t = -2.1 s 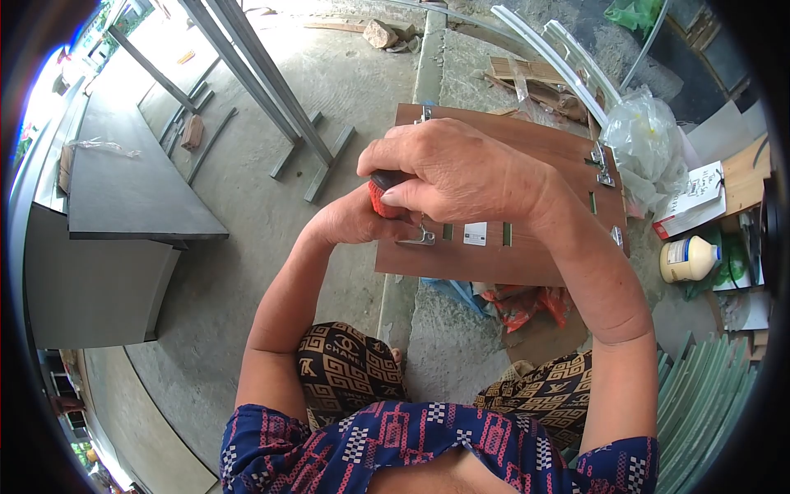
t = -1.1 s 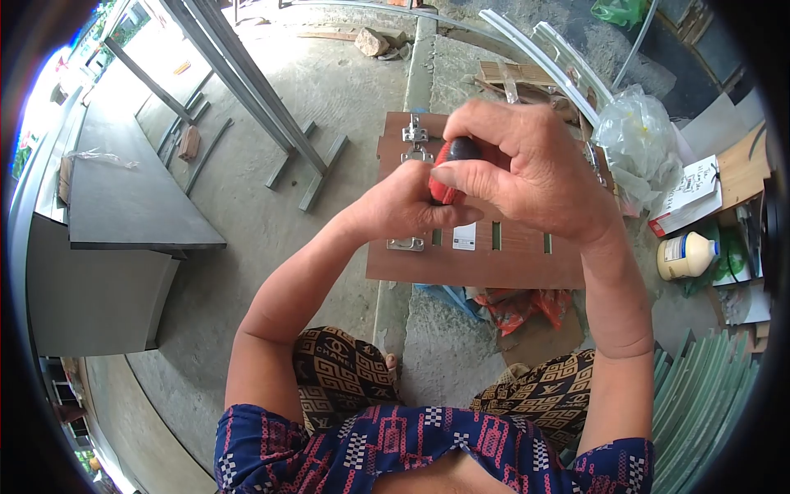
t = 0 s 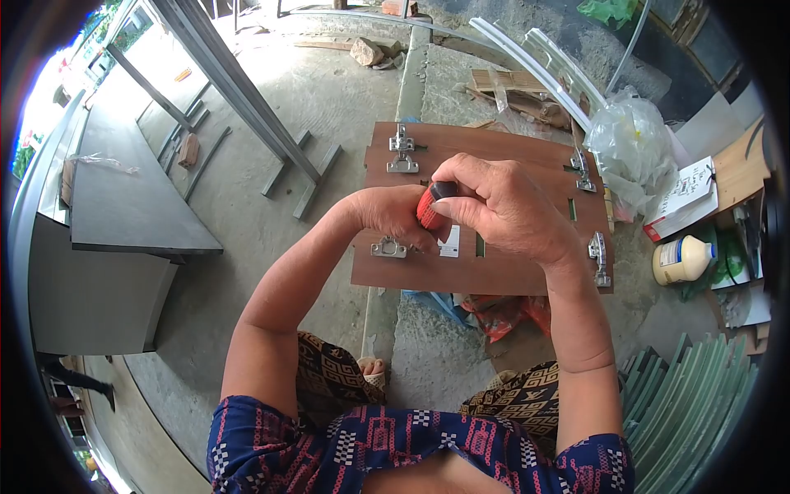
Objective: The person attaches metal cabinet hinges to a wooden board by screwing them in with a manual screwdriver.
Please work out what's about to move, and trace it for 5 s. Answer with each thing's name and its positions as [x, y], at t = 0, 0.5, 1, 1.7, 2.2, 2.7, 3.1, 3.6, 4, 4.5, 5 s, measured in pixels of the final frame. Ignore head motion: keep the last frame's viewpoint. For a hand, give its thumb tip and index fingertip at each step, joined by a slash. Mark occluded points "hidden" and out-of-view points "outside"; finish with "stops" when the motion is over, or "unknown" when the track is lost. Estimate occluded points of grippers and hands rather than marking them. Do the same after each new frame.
red and black screwdriver: [434, 205] [429, 209] [430, 207] [426, 205] [534, 183] [646, 244] [653, 249] [656, 255] [655, 259] stops
left hand: [431, 255]/[443, 237] [429, 258]/[433, 240] [430, 257]/[441, 236] [428, 251]/[434, 233] [542, 229]/[536, 214] [643, 275]/[632, 262] [647, 276]/[637, 267] [643, 283]/[637, 269] [640, 291]/[639, 273] stops
right hand: [442, 204]/[446, 190] [438, 212]/[438, 188] [427, 213]/[441, 191] [423, 206]/[431, 186] [551, 179]/[550, 159] [663, 236]/[666, 227] [669, 242]/[672, 232] [675, 254]/[680, 241] [669, 257]/[679, 253] [671, 261]/[679, 245] [666, 263]/[676, 249]

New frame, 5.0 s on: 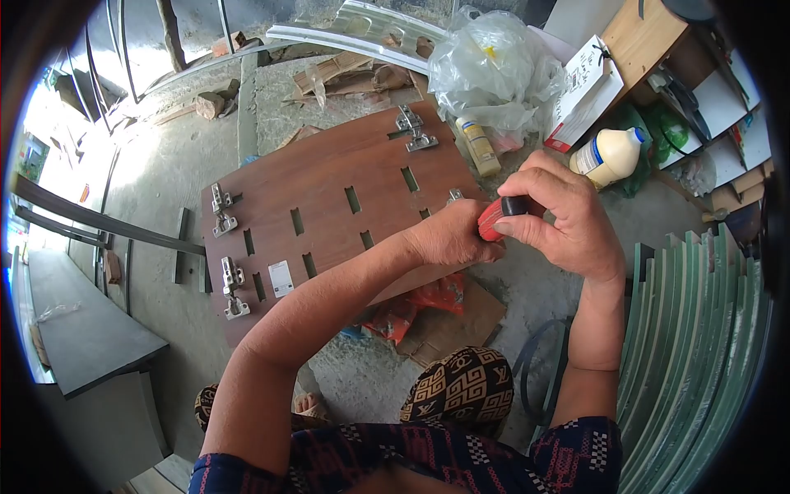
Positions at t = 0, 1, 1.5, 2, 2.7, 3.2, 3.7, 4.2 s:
red and black screwdriver: [497, 217] [494, 218] [496, 218] [497, 215] [543, 194] [537, 193] stops
left hand: [498, 254]/[496, 236] [497, 256]/[494, 239] [494, 259]/[493, 240] [498, 255]/[495, 236] [547, 226]/[541, 206] [541, 226]/[533, 209] [540, 229]/[533, 210] [534, 230]/[526, 216]
right hand: [499, 225]/[513, 196] [503, 224]/[512, 200] [491, 229]/[527, 201] [503, 218]/[514, 193] [556, 188]/[568, 171] [558, 191]/[558, 168] [543, 193]/[565, 177] [558, 204]/[560, 175]

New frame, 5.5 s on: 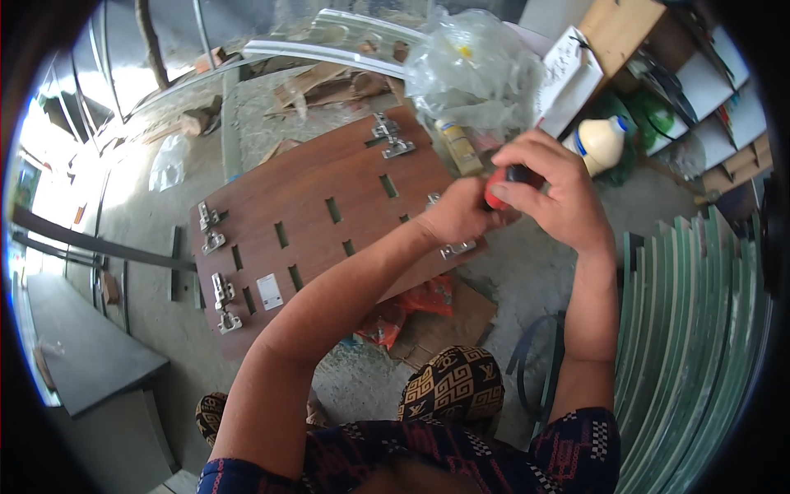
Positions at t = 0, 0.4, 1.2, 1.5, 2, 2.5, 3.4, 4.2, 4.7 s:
red and black screwdriver: [499, 188] [485, 156] [479, 150] [477, 158] [478, 159] [459, 124] [374, 96] stops
left hand: [510, 220]/[509, 203] [501, 185]/[494, 168] [491, 181]/[480, 168] [488, 184]/[484, 171] [489, 188]/[480, 163] [472, 150]/[467, 134] [394, 120]/[390, 113] [391, 115]/[385, 108] [393, 116]/[383, 110]
right hand: [503, 187]/[511, 165] [488, 153]/[493, 132] [484, 140]/[499, 130] [481, 149]/[493, 129] [473, 153]/[495, 137] [460, 107]/[461, 84] [375, 80]/[365, 67] [360, 77]/[381, 66] [364, 86]/[377, 75]

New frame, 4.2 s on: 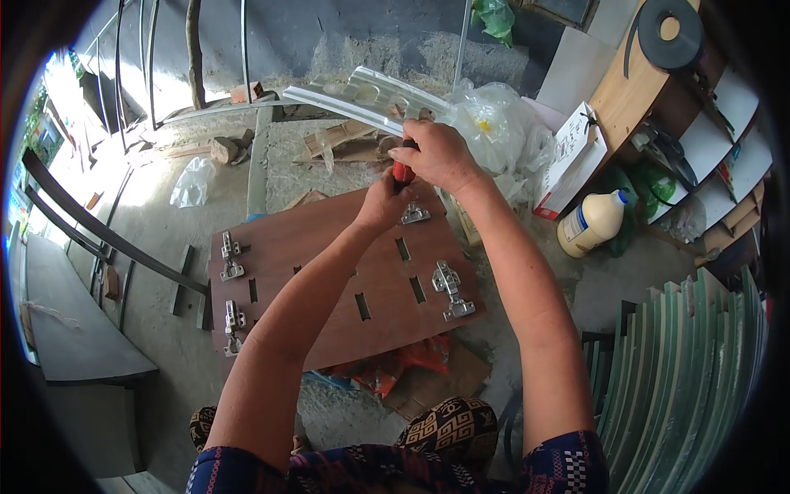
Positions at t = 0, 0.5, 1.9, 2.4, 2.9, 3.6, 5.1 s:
red and black screwdriver: [402, 168] [403, 171] [448, 160] [446, 161] [445, 164] [446, 167] hidden
left hand: [414, 187]/[409, 179] [416, 188]/[408, 181] [458, 180]/[452, 167] [453, 180]/[448, 169] [455, 180]/[446, 172] [450, 186]/[442, 176] [460, 198]/[456, 181]
right hand: [395, 152]/[412, 144] [397, 162]/[409, 152] [453, 149]/[455, 136] [440, 145]/[459, 139] [437, 150]/[458, 142] [443, 157]/[459, 149] [508, 202]/[488, 135]

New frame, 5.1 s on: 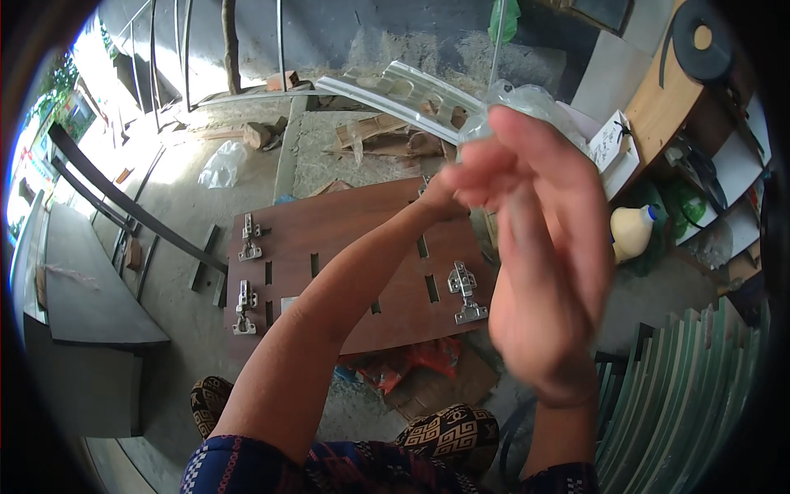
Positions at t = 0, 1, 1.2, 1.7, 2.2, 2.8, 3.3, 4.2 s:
red and black screwdriver: hidden [470, 172] [468, 170] [470, 174] [469, 166] [422, 149] stops
left hand: [483, 198]/[481, 180] [476, 193]/[465, 188] [476, 193]/[466, 184] [478, 195]/[467, 185] [481, 187]/[475, 174] [432, 172]/[424, 158] [429, 166]/[419, 153] [431, 166]/[422, 160]

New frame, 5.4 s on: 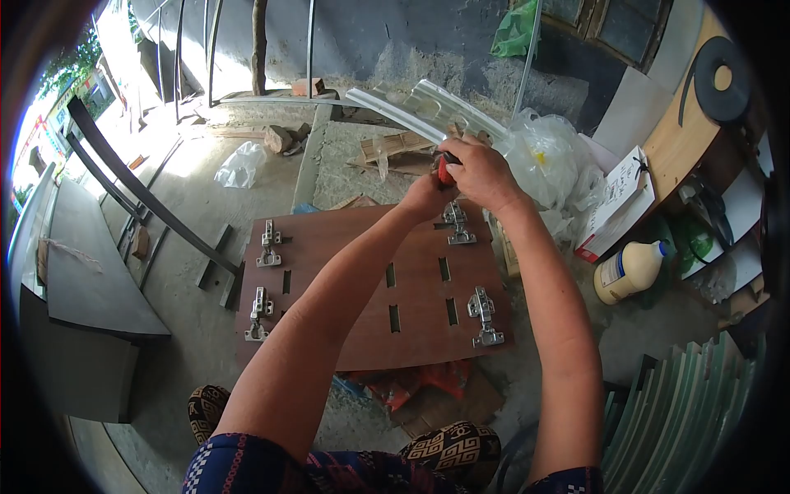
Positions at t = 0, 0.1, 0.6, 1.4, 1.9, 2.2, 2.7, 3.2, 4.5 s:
red and black screwdriver: [444, 170] [446, 172] [443, 176] [491, 175] [490, 177] [488, 171] [485, 173] [488, 171] [483, 187]
left hand: [456, 195]/[449, 188] [456, 196]/[449, 190] [456, 197]/[450, 186] [501, 196]/[492, 183] [495, 198]/[487, 187] [492, 192]/[481, 178] [496, 189]/[483, 177] [500, 192]/[486, 173] [491, 208]/[483, 194]
right hand: [448, 163]/[449, 152] [450, 163]/[453, 153] [439, 163]/[455, 154] [491, 163]/[508, 159] [498, 166]/[498, 153] [490, 156]/[496, 150] [479, 160]/[499, 156] [494, 164]/[496, 153] [482, 176]/[495, 168]

